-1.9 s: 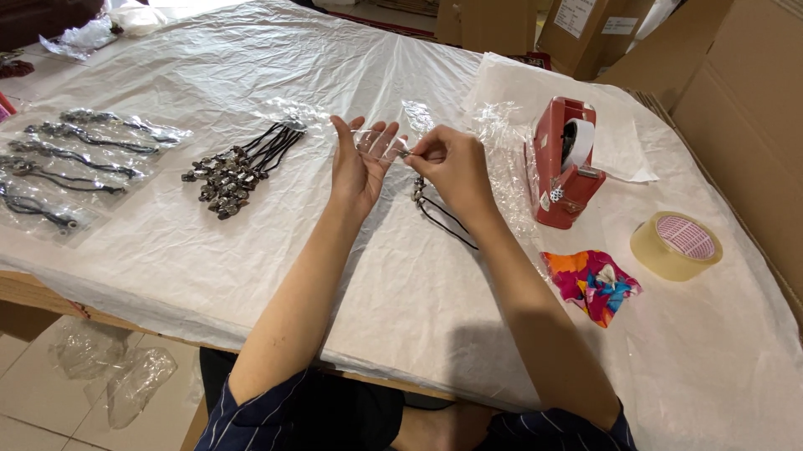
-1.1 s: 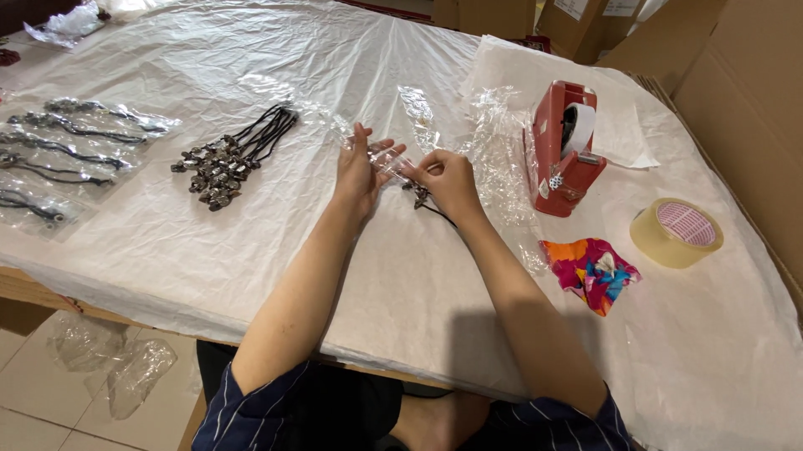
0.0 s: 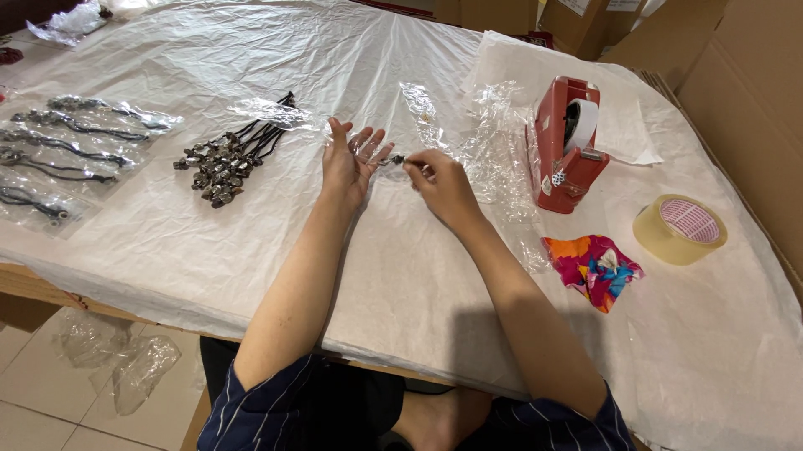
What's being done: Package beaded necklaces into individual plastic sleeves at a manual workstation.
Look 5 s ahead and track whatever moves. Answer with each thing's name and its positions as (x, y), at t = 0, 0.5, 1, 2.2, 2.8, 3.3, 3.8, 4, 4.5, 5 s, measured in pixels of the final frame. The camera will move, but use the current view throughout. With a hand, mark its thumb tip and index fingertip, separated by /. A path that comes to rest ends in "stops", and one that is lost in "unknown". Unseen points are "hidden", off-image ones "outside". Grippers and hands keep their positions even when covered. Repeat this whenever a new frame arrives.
beaded black cord necklace: (404, 163) (421, 138) (418, 149) (411, 147) (404, 141) (405, 143) (397, 146) stops
left hand: (328, 119)/(350, 126) (332, 120)/(363, 130) (338, 119)/(370, 130) (329, 116)/(348, 128) (336, 120)/(356, 129) (338, 117)/(359, 126) (326, 117)/(347, 123) (331, 113)/(351, 120) (334, 113)/(354, 121) (342, 114)/(359, 121)
right hand: (405, 168)/(404, 160) (407, 139)/(413, 133) (404, 151)/(404, 149) (404, 161)/(407, 135) (398, 144)/(401, 135) (396, 149)/(406, 136) (397, 154)/(402, 140) (402, 151)/(406, 140) (399, 154)/(399, 144) (403, 149)/(407, 142)

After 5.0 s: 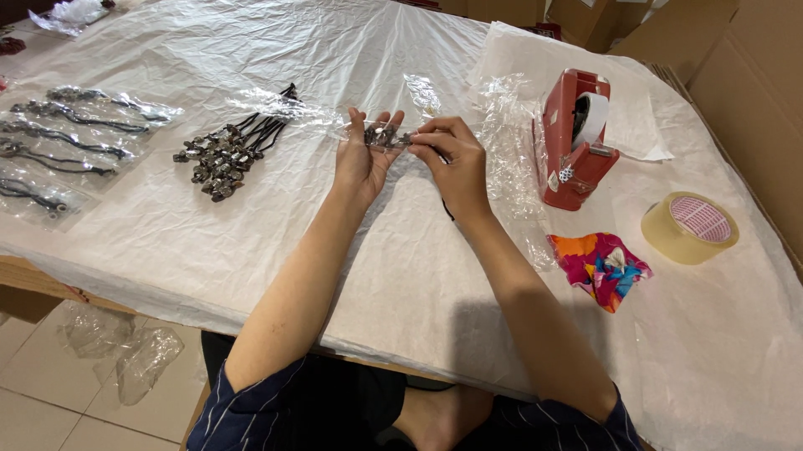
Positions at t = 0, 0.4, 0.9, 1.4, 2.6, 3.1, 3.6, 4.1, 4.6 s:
beaded black cord necklace: (401, 139) (404, 138) (410, 136) (406, 137) (517, 79) (492, 99) (471, 111) (434, 128) (435, 114)
clear plastic sleeve: (320, 118) (323, 114) (342, 115) (340, 113) (486, 126) (459, 139) (442, 139) (374, 133) (391, 139)
left hand: (348, 107)/(365, 115) (340, 105)/(369, 110) (384, 113)/(396, 101) (354, 106)/(389, 95) (395, 101)/(410, 97) (462, 157)/(461, 138) (450, 158)/(448, 126) (398, 137)/(393, 117) (410, 140)/(401, 130)
right hand: (410, 144)/(414, 137) (412, 142)/(416, 137) (423, 139)/(448, 131) (420, 145)/(429, 136) (564, 41)/(527, 44) (524, 80)/(496, 89) (488, 100)/(470, 75) (527, 156)/(518, 130) (486, 40)/(492, 21)

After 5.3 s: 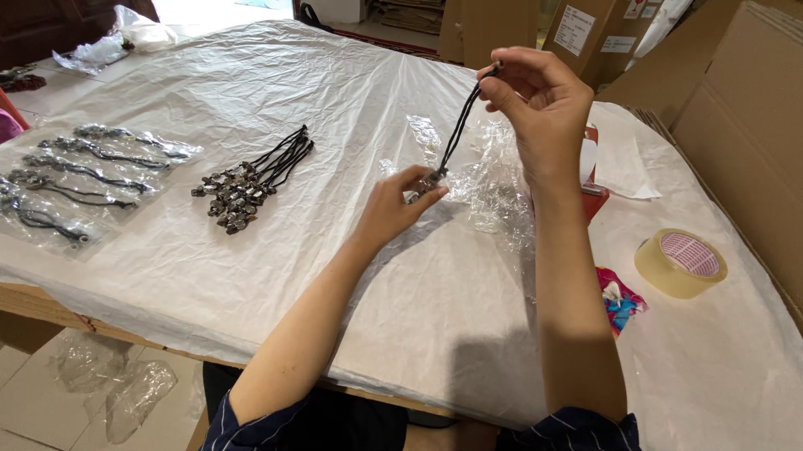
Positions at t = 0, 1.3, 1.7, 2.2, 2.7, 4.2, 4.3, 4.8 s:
beaded black cord necklace: (444, 165) (437, 157) (433, 156) (431, 160) (434, 169) (436, 159) (434, 157) (454, 149)
clear plastic sleeve: (408, 190) (419, 196) (417, 203) (417, 201) (424, 208) (422, 202) (420, 198) (429, 206)
left hand: (447, 191)/(439, 182) (435, 175)/(449, 169) (434, 173)/(446, 180) (435, 175)/(446, 170) (431, 178)/(452, 165) (433, 164)/(443, 145) (427, 157)/(438, 140) (461, 147)/(472, 147)
right hand: (479, 79)/(496, 54) (470, 96)/(471, 77) (469, 89)/(469, 72) (455, 95)/(456, 86) (467, 80)/(470, 74) (494, 61)/(506, 54) (484, 69)/(496, 60) (501, 59)/(514, 48)

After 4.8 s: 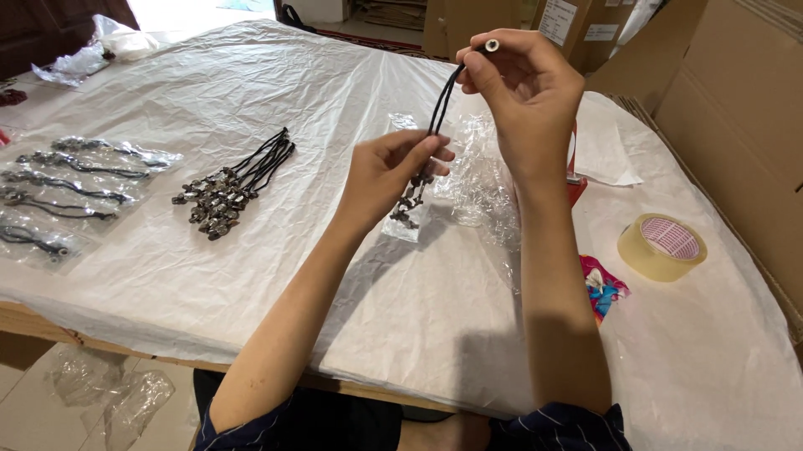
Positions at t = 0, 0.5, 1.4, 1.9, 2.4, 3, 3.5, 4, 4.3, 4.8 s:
beaded black cord necklace: (428, 144) (365, 73) (384, 75) (392, 121) (445, 175) (409, 133) (389, 95) (382, 115) (389, 131) (392, 140)
clear plastic sleeve: (409, 200) (374, 133) (393, 161) (396, 190) (423, 240) (403, 183) (395, 158) (388, 160) (390, 164) (392, 149)
left hand: (436, 141)/(447, 141) (361, 7)/(378, 7) (387, 13)/(398, 22) (396, 80)/(409, 81) (464, 131)/(474, 140) (417, 64)/(424, 63) outside/(411, 16) (386, 27)/(398, 35) (394, 33)/(405, 40) (397, 16)/(413, 22)
right hand: (465, 55)/(476, 44) (389, 143)/(378, 119) (376, 143)/(382, 114) (439, 74)/(435, 53) (465, 80)/(464, 75) (427, 133)/(431, 116) (369, 132)/(365, 122) (378, 132)/(379, 125) (390, 131)/(380, 114) (396, 119)/(381, 107)

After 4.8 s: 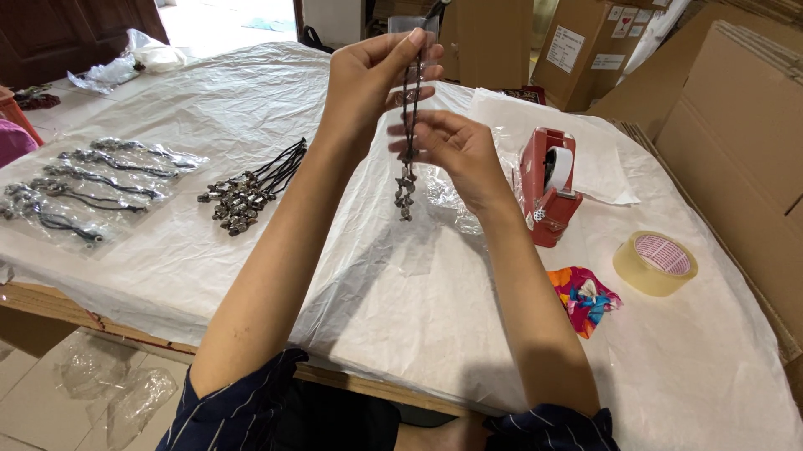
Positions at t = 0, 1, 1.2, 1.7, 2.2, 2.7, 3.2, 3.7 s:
beaded black cord necklace: (409, 148) (429, 222) (427, 211) (434, 162) (405, 109) (383, 180) (408, 228) (410, 237)
clear plastic sleeve: (409, 157) (444, 180) (441, 163) (479, 118) (440, 108) (391, 201) (412, 253) (418, 268)
left hand: (421, 35)/(434, 41) (482, 72)/(492, 66) (474, 52)/(479, 46) (417, 178)/(412, 150) (338, 113)/(339, 108) (372, 111)/(381, 99) (403, 159)/(389, 142) (400, 185)/(391, 177)
right hand: (414, 128)/(400, 118) (501, 74)/(520, 31) (462, 109)/(462, 91) (486, 93)/(492, 97) (503, 115)/(495, 112) (432, 167)/(412, 141) (390, 201)/(397, 196) (397, 190)/(403, 186)

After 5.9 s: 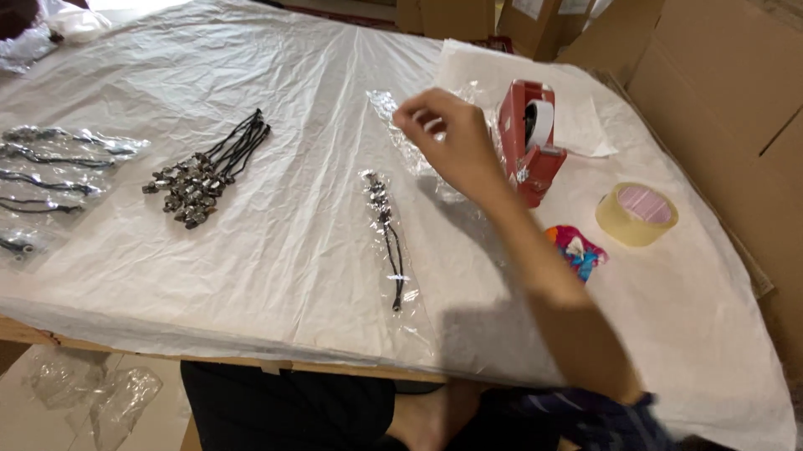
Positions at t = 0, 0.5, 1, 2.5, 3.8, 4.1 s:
left hand: (315, 418)/(329, 393) (373, 340)/(385, 317) (402, 373)/(404, 327) (386, 316)/(375, 289) (390, 334)/(401, 303) (393, 337)/(403, 308)
right hand: (401, 126)/(396, 118) (428, 337)/(416, 322) (416, 342)/(410, 333) (406, 318)/(413, 301) (414, 314)/(404, 291) (480, 288)/(464, 265)

